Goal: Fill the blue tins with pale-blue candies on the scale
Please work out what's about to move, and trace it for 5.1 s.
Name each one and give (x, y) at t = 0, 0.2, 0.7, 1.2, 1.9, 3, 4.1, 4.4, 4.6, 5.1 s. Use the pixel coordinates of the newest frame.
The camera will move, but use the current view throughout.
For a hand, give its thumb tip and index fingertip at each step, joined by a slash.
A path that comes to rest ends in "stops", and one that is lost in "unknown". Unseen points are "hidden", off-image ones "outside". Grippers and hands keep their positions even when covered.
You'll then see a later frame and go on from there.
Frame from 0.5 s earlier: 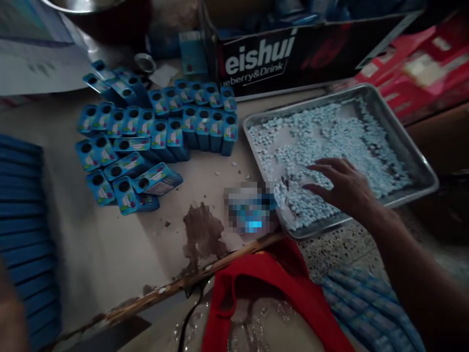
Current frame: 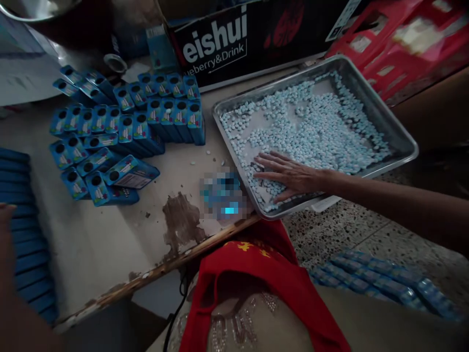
blue candy tin: (222, 186) (222, 186) (222, 186) (222, 186) (254, 150) (244, 154) (226, 190) stops
right hand: (271, 199)/(255, 180) (254, 197)/(246, 184) (271, 142)/(280, 152) (277, 157)/(287, 163) (311, 86)/(271, 101) (300, 129)/(300, 132) (281, 126)/(295, 131) (288, 148)/(298, 156) (277, 170)/(283, 165) (267, 170)/(276, 164)

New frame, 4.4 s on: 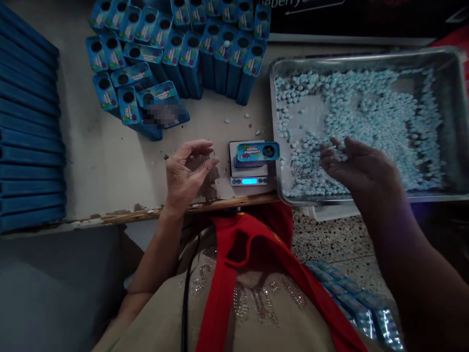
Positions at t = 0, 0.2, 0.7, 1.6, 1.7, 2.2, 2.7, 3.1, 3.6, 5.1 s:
blue candy tin: (256, 154) (256, 154) (256, 154) (290, 110) (291, 115) (288, 124) (270, 125) (240, 150) (253, 154) (251, 157)
left hand: (219, 159)/(211, 146) (229, 166)/(218, 150) (246, 169)/(229, 142) (289, 120)/(308, 121) (287, 116)/(306, 114) (288, 121)/(309, 116) (270, 127)/(274, 111) (250, 163)/(233, 139) (189, 159)/(177, 149) (252, 172)/(248, 139)
right hand: (335, 134)/(341, 147) (312, 154)/(320, 151) (308, 147)/(318, 145) (317, 108)/(307, 123) (310, 115)/(306, 122) (318, 119)/(314, 126) (313, 121)/(305, 126) (304, 151)/(301, 152) (312, 147)/(313, 153) (266, 151)/(261, 153)

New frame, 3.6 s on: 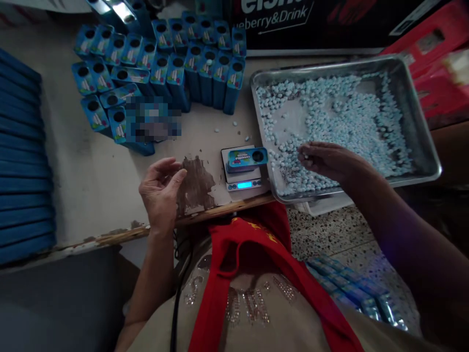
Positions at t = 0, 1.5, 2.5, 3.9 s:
blue candy tin: (247, 159) (245, 162) (248, 166) (186, 167)
left hand: (186, 170)/(174, 161) (248, 176)/(241, 146) (250, 171)/(247, 143) (202, 171)/(187, 158)
right hand: (300, 148)/(302, 154) (259, 156)/(254, 158) (245, 83)/(241, 79) (284, 141)/(281, 133)

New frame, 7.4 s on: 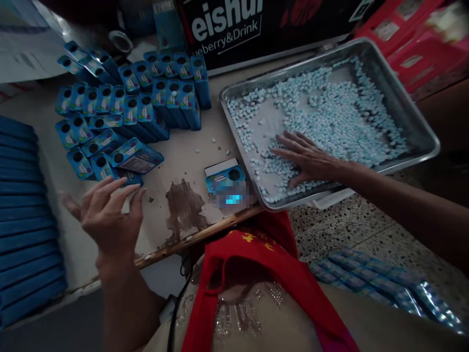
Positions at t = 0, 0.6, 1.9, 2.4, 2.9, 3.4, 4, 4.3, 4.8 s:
blue candy tin: (226, 181) (226, 181) (233, 156) (220, 175) (220, 175) (220, 175) (221, 173) (223, 169) (217, 176)
left hand: (144, 189)/(142, 193) (209, 197)/(190, 173) (241, 166)/(226, 150) (224, 188)/(200, 158) (203, 188)/(190, 168) (238, 163)/(223, 160) (231, 179)/(217, 163) (229, 161)/(230, 159) (196, 174)/(191, 168)
right hand: (280, 184)/(267, 153) (280, 129)/(287, 136) (304, 119)/(302, 130) (287, 149)/(290, 152) (283, 161)/(283, 155) (275, 159)/(279, 159) (271, 153)/(278, 150) (251, 162)/(255, 158) (223, 177)/(223, 169)

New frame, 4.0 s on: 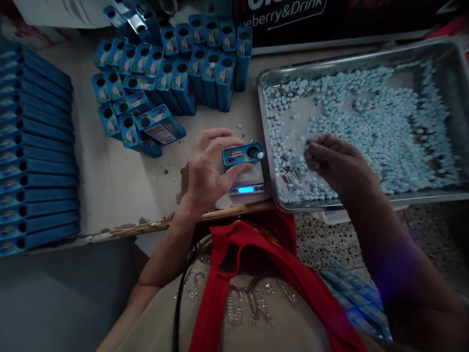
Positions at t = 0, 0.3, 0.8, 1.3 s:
left hand: (252, 165)/(243, 144) (254, 146)/(256, 144) (217, 152)/(213, 145) (246, 165)/(239, 137)
right hand: (301, 147)/(308, 146) (278, 152)/(282, 149) (245, 161)/(247, 151) (297, 106)/(310, 107)

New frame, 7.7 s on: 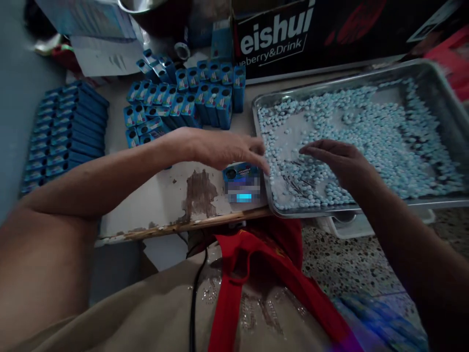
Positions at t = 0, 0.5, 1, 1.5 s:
blue candy tin: (242, 175) (240, 157) (272, 130) (271, 135)
right hand: (302, 150)/(301, 153) (315, 130)/(315, 138) (289, 123)/(285, 125) (286, 123)/(286, 123)

